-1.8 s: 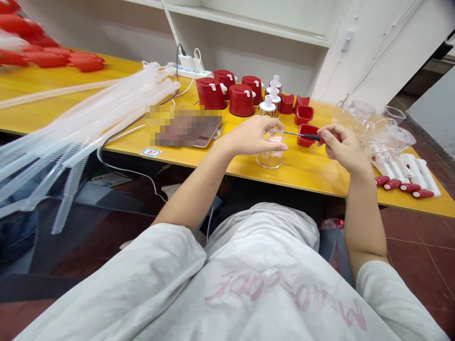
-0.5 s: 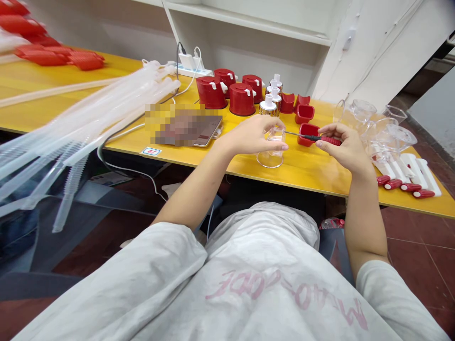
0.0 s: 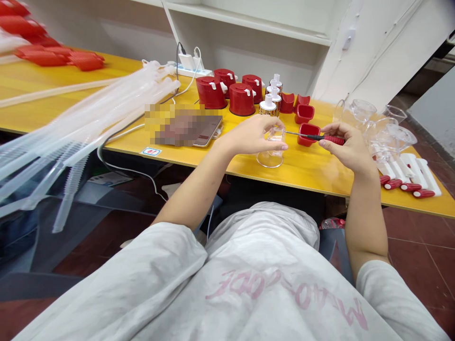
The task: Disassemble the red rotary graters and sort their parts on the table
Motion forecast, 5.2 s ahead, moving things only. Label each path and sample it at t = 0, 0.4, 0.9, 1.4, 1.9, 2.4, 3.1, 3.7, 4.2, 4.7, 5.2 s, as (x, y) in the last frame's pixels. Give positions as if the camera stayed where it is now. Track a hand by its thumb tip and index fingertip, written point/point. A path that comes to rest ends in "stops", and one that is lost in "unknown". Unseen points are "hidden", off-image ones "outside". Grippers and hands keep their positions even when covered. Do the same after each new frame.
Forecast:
red and black screwdriver: (323, 138) (326, 138) (343, 133) (341, 137) (343, 134) (339, 138) (347, 129) (332, 141) (324, 144) (317, 146) (312, 152)
right hand: (316, 144)/(320, 133) (320, 144)/(325, 134) (336, 137)/(339, 133) (336, 141)/(333, 139) (339, 137)/(337, 134) (336, 139)/(335, 137) (341, 133)/(341, 132) (326, 143)/(326, 139) (316, 144)/(317, 142) (310, 148)/(310, 146) (305, 156)/(313, 166)

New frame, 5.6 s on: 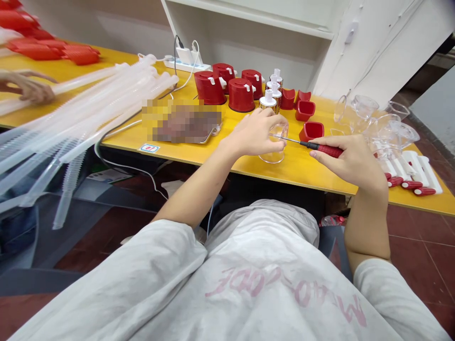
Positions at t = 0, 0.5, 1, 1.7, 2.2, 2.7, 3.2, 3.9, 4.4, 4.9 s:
right hand: (311, 152)/(304, 147) (313, 150)/(305, 141) (306, 144)/(312, 159) (310, 149)/(306, 140) (309, 148)/(304, 140) (307, 148)/(303, 141) (307, 142)/(308, 153) (310, 146)/(303, 146) stops

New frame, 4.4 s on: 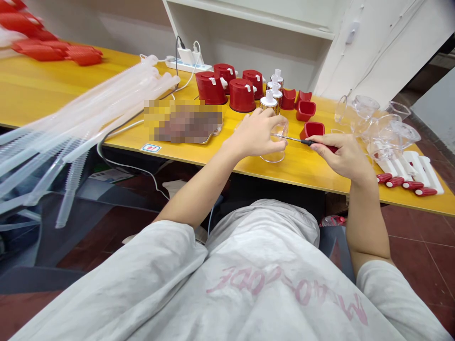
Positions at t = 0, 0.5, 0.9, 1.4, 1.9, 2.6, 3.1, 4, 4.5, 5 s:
right hand: (308, 145)/(301, 144) (308, 146)/(302, 144) (313, 143)/(314, 143) (321, 134)/(326, 156) (313, 138)/(322, 154) (312, 144)/(320, 147) (314, 139)/(313, 145) (312, 139)/(312, 144) (313, 137)/(314, 140) (312, 140)/(316, 146)

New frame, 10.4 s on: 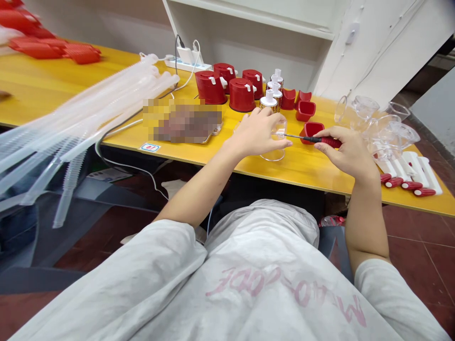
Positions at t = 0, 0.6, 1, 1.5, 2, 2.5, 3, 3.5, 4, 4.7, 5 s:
right hand: (314, 145)/(310, 139) (315, 146)/(312, 140) (316, 147)/(313, 141) (317, 139)/(312, 140) (317, 144)/(315, 139) (315, 145)/(318, 144) (315, 145)/(314, 137) (316, 144)/(316, 140) (309, 145)/(318, 147) (314, 144)/(315, 142) (313, 141)/(319, 150)

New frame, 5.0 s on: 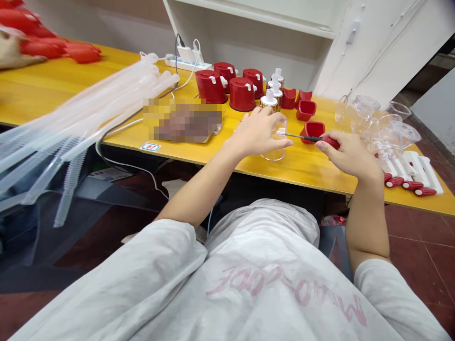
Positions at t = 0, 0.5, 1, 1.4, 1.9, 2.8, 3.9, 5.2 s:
right hand: (313, 141)/(320, 150) (312, 142)/(318, 146) (313, 142)/(315, 144) (313, 139)/(315, 147) (312, 144)/(315, 145) (311, 144)/(320, 152) (312, 146)/(313, 143) (316, 138)/(317, 136)

